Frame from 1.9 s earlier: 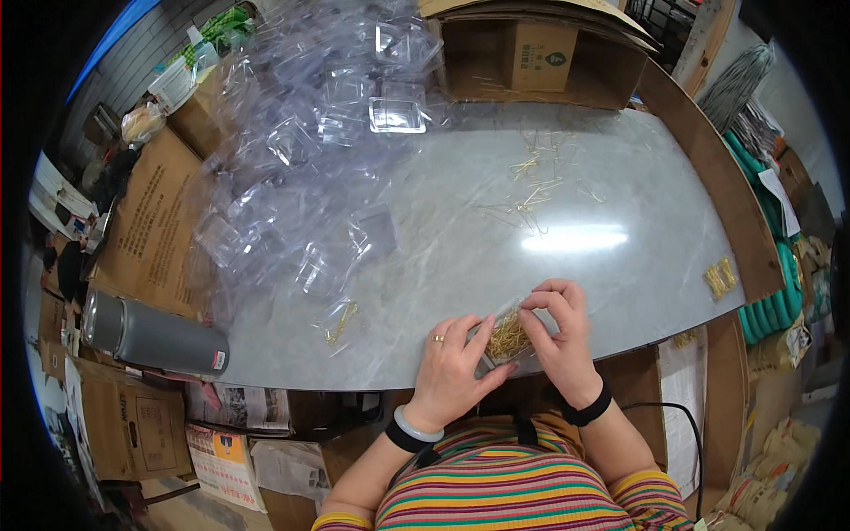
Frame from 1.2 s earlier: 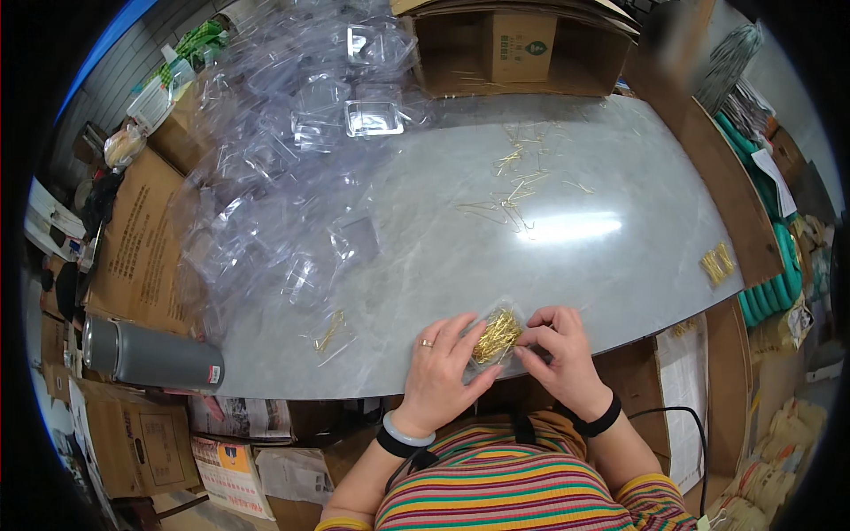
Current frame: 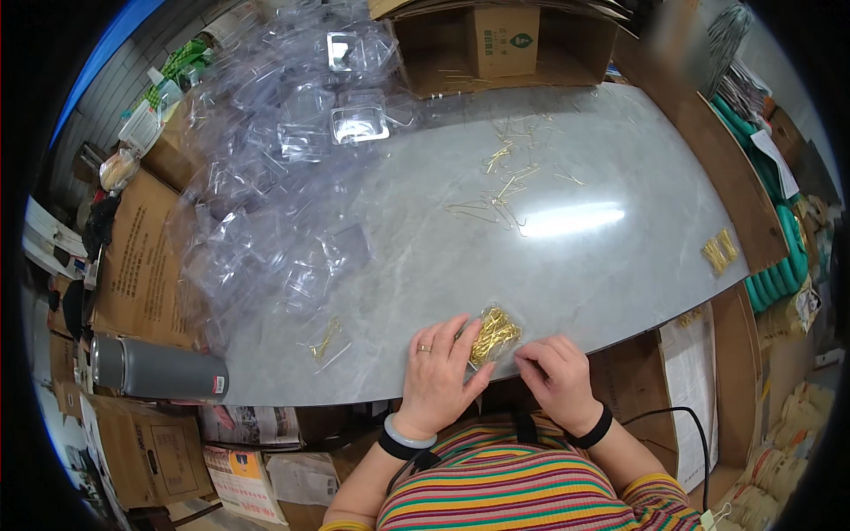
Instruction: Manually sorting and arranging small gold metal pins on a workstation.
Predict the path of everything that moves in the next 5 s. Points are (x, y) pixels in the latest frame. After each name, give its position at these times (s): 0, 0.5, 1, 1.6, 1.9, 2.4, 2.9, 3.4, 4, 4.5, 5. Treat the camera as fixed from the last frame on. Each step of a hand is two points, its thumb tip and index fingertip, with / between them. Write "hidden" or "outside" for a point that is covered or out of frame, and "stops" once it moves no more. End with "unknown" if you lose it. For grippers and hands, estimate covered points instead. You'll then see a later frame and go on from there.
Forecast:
right hand: (522, 360)/(524, 351) (514, 328)/(509, 299) (501, 332)/(505, 311) (495, 344)/(502, 316) (484, 350)/(492, 310) (476, 368)/(478, 328) (484, 360)/(483, 320) (482, 355)/(488, 302) (503, 342)/(505, 314) (509, 331)/(511, 323) (510, 334)/(510, 326)

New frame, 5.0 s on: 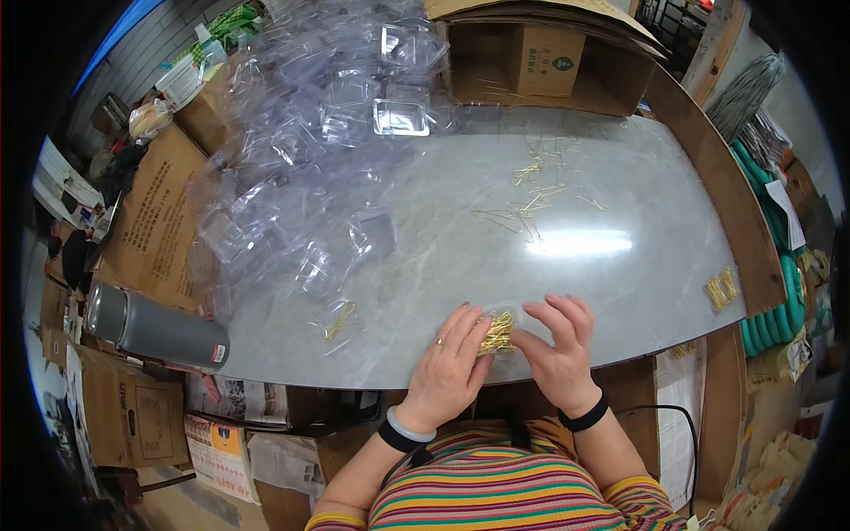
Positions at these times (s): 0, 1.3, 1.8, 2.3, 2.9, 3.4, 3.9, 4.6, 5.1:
right hand: (521, 340)/(523, 332) (516, 322)/(513, 303) (510, 332)/(504, 318) (513, 330)/(509, 314) (519, 328)/(520, 307) (498, 344)/(496, 323) (488, 361)/(485, 339) (494, 367)/(495, 329) (519, 339)/(513, 313)

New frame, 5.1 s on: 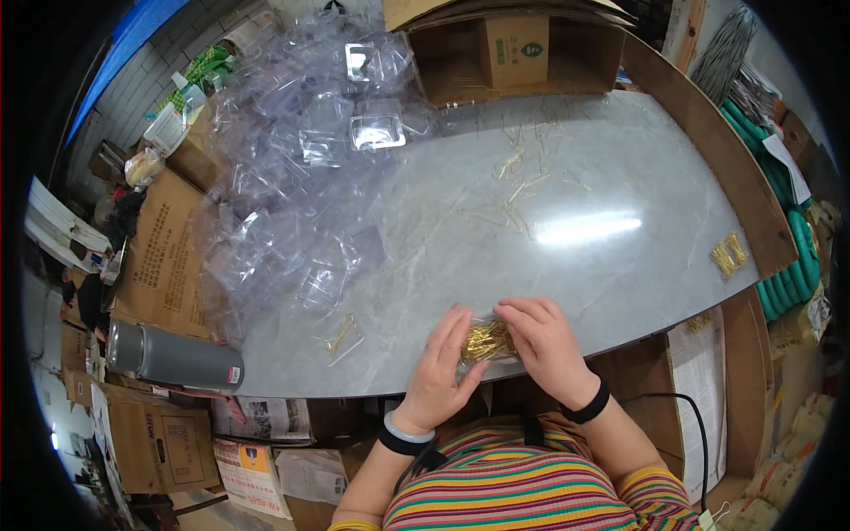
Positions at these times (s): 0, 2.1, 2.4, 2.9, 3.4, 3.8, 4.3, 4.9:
clear plastic tray filled with gold pins: (487, 340) (483, 345) (483, 339) (484, 338) (481, 338) (478, 339) (473, 340) (471, 347)
left hand: (479, 360)/(464, 312) (463, 348)/(466, 321) (461, 345)/(466, 327) (461, 351)/(463, 329) (453, 359)/(453, 335) (453, 347)/(459, 325) (438, 331)/(439, 316) (465, 377)/(454, 345)
right hand: (515, 333)/(504, 307) (487, 382)/(480, 368) (485, 381)/(482, 376) (492, 365)/(489, 360) (513, 343)/(506, 325) (503, 353)/(496, 339) (504, 338)/(507, 318) (500, 350)/(499, 329)

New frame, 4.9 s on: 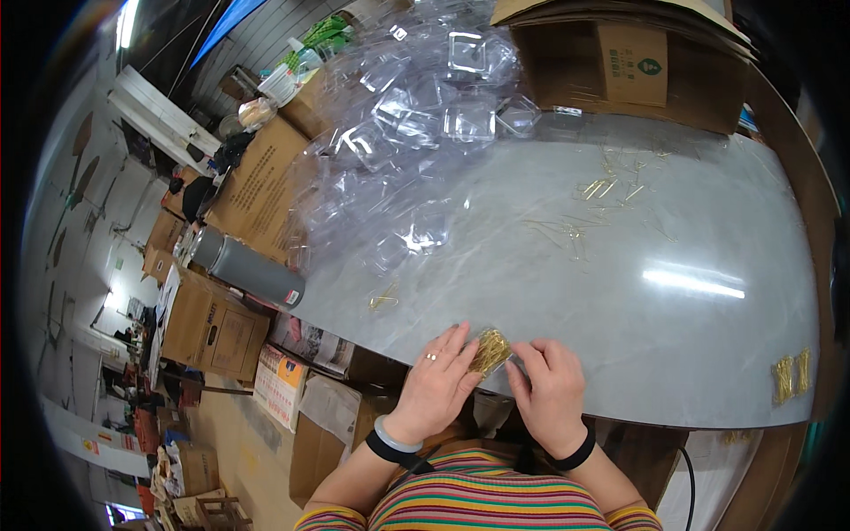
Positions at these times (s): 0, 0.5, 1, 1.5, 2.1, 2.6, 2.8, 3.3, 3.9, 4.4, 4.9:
clear plastic tray filled with gold pins: (487, 352) (483, 346) (470, 347) (459, 339) (453, 334) (450, 343) (447, 336) (468, 338) (459, 346) (430, 336) (446, 349)
small bunch of loose gold pins: (564, 231) (564, 231) (564, 231) (564, 231) (564, 231) (564, 231) (564, 231) (564, 231) (564, 231) (564, 231) (588, 235)
left hand: (474, 377)/(475, 344) (488, 373)/(494, 331) (505, 383)/(506, 333) (506, 376)/(506, 331) (495, 361)/(504, 327) (454, 364)/(478, 312) (495, 378)/(500, 327) unknown
right hand: (512, 367)/(518, 346) (521, 370)/(524, 362) (530, 356)/(530, 346) (521, 362)/(528, 333) (489, 385)/(515, 330) (497, 370)/(517, 328) (504, 382)/(529, 320) (517, 383)/(530, 331) (504, 392)/(520, 335) (484, 388)/(494, 337) (551, 251)/(574, 207)

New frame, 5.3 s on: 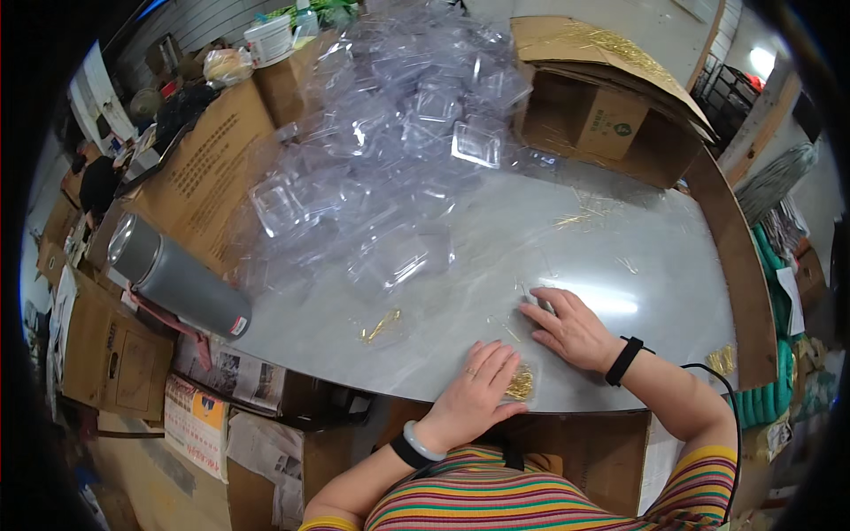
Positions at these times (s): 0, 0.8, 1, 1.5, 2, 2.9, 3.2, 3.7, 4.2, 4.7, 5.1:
clear plastic tray filled with gold pins: (513, 381) (476, 344) (476, 309) stops
small bunch of loose gold pins: (542, 311) (549, 362) (553, 362) (528, 367) (544, 371) (541, 376) (545, 375) (535, 380) (523, 383) (511, 379) (523, 381)
left hand: (522, 408)/(519, 355) (480, 375)/(473, 323) (489, 407)/(485, 376) (527, 390)/(524, 335) (527, 388)/(541, 358) (525, 392)/(541, 355) (525, 396)/(543, 362) (519, 393)/(536, 358) (506, 387)/(526, 360) (490, 401)/(500, 358) (497, 393)/(515, 358)
right hand: (538, 327)/(529, 296) (550, 382)/(535, 356) (569, 391)/(581, 347) (532, 387)/(536, 356) (572, 349)/(570, 335) (558, 398)/(558, 372) (554, 396)/(561, 374) (556, 399)/(555, 366) (523, 397)/(542, 352) (532, 399)/(529, 381) (534, 403)/(543, 371)

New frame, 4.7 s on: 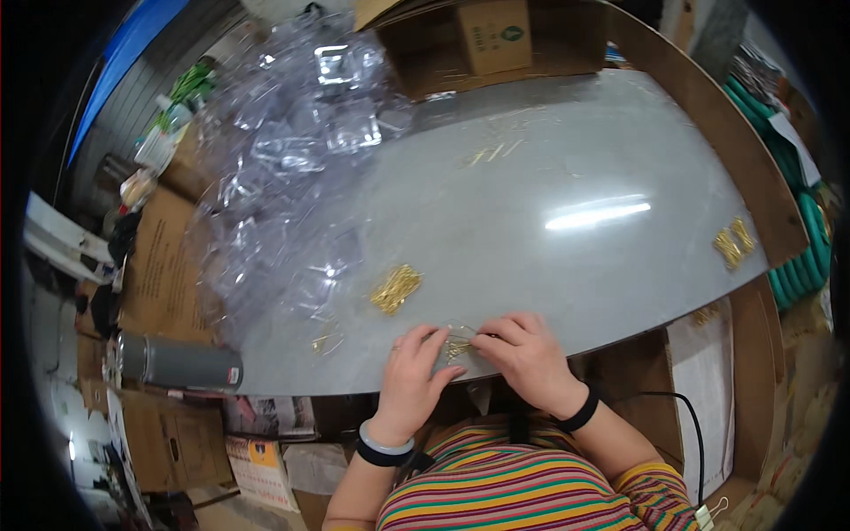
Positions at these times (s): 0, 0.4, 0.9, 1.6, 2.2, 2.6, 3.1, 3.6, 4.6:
clear plastic tray filled with gold pins: (396, 288) (396, 288) (396, 288) (396, 288) (396, 288) (396, 288) (396, 288) (396, 288) (461, 358)
small bunch of loose gold pins: (460, 345) (473, 343) (460, 357) (471, 361) (472, 351) (471, 358) (474, 365) (464, 362) hidden
left hand: (454, 371)/(441, 327) (457, 362)/(459, 321) (448, 362)/(451, 348) (451, 357)/(457, 347) (455, 359)/(458, 331) (458, 359)/(462, 343) (453, 369)/(463, 354) (446, 369)/(452, 343) (457, 382)/(436, 315)
right hand: (492, 358)/(479, 341) (496, 362)/(485, 327) (477, 380)/(468, 359) (497, 384)/(485, 372) (498, 364)/(488, 353) (489, 380)/(478, 365) (493, 385)/(478, 373) (491, 382)/(482, 375) (477, 350)/(477, 342)

